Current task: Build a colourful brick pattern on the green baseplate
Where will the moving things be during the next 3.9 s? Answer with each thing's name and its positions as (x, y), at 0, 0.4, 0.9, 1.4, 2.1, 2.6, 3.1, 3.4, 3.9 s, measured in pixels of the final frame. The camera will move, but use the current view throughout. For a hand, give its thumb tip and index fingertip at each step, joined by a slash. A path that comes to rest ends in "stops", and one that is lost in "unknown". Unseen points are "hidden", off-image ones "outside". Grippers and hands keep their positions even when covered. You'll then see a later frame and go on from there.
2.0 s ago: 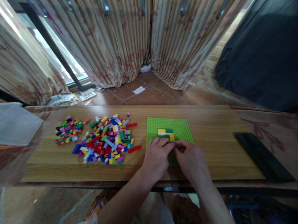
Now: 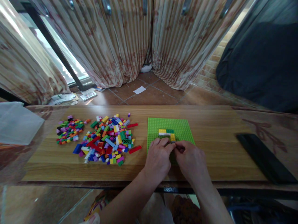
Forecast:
small grey brick: hidden hidden hidden (180, 144) (175, 144) (169, 140) (161, 138) stops
left hand: (170, 150)/(177, 145) (169, 151)/(176, 145) (170, 150)/(177, 145) (164, 148)/(173, 142) (164, 149)/(173, 143) (157, 143)/(163, 136) (153, 142)/(156, 131) stops
right hand: (176, 147)/(173, 146) (176, 147)/(174, 145) (176, 147)/(174, 146) (181, 147)/(181, 146) (182, 146)/(176, 143) (175, 144)/(170, 141) (164, 142)/(161, 141) stops

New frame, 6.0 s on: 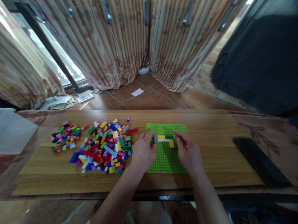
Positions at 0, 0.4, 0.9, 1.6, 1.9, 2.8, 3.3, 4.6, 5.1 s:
left hand: (153, 144)/(154, 132) (153, 144)/(155, 128) (153, 143)/(155, 128) (152, 143)/(152, 127) (152, 143)/(153, 129) (151, 140)/(156, 132) (153, 147)/(158, 139) (122, 127)/(125, 122) (117, 127)/(120, 123)
right hand: (178, 138)/(173, 133) (177, 137)/(173, 134) (168, 139)/(165, 135) (157, 137)/(164, 131) (157, 137)/(163, 130) (180, 131)/(178, 131) (174, 137)/(169, 137) (139, 155)/(136, 150) (136, 157)/(132, 158)

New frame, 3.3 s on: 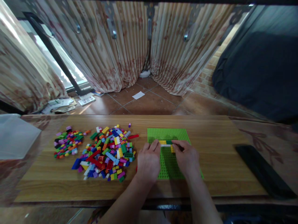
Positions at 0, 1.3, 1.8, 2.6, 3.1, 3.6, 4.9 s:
long red brick: hidden (136, 163) (133, 164) (163, 147) (165, 148) (166, 148) (167, 147)
left hand: (155, 153)/(160, 144) (124, 134)/(127, 128) (119, 134)/(122, 129) (142, 141)/(147, 139) (151, 146)/(157, 144) (156, 154)/(164, 148) (157, 156)/(164, 147)
right hand: (176, 144)/(171, 142) (142, 162)/(139, 157) (138, 164)/(134, 164) (166, 150)/(162, 146) (167, 148)/(164, 146) (168, 148)/(166, 146) (173, 143)/(174, 139)

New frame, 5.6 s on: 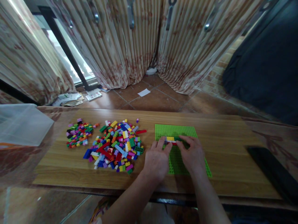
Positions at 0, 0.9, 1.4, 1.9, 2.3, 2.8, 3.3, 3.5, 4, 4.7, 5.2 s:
dark green rectangular brick: (139, 149) hidden hidden (162, 142) (163, 147) (165, 148) (165, 147) (165, 147) (164, 147) stops
left hand: (165, 154)/(171, 144) (147, 135)/(151, 128) (135, 131)/(138, 126) (162, 149)/(167, 139) (163, 152)/(169, 143) (164, 153)/(168, 143) (165, 153)/(167, 141) (165, 153)/(167, 141) (163, 154)/(166, 142) (163, 150)/(165, 141) (163, 149)/(164, 142)
right hand: (179, 139)/(178, 137) (165, 145)/(161, 142) (143, 153)/(136, 151) (165, 145)/(165, 142) (180, 141)/(178, 142) (187, 139)/(186, 140) (181, 142)/(180, 139) (180, 142)/(181, 139) (170, 144)/(177, 137) stops

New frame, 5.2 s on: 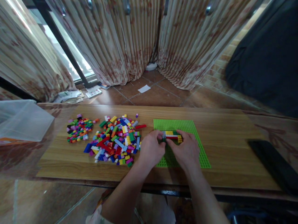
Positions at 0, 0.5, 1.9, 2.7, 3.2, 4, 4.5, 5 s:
left hand: (162, 144)/(163, 136) (162, 144)/(162, 137) (156, 141)/(162, 138) (169, 151)/(172, 145) (158, 141)/(162, 134) (160, 142)/(165, 134) (149, 137)/(154, 130) (117, 125)/(121, 119)
right hand: (169, 139)/(176, 131) (168, 138)/(176, 131) (164, 144)/(164, 143) (165, 154)/(162, 145) (188, 138)/(188, 135) (185, 139)/(185, 136) (153, 143)/(151, 138) (136, 149)/(135, 139)

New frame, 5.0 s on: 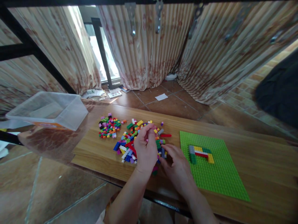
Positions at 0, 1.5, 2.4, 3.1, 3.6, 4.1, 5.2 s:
small dark green square brick: hidden (183, 147) (210, 161) (200, 158) stops
left hand: (152, 129)/(155, 124) (162, 134)/(163, 130) (192, 152)/(198, 150) (190, 157)/(195, 150) (187, 154)/(193, 148) (187, 154)/(193, 146) (165, 131)/(164, 126)
right hand: (161, 157)/(161, 146) (181, 150)/(180, 141) (211, 166)/(206, 155) (207, 164)/(201, 153) (210, 162)/(204, 154) (207, 162)/(200, 153) (203, 159)/(200, 152)

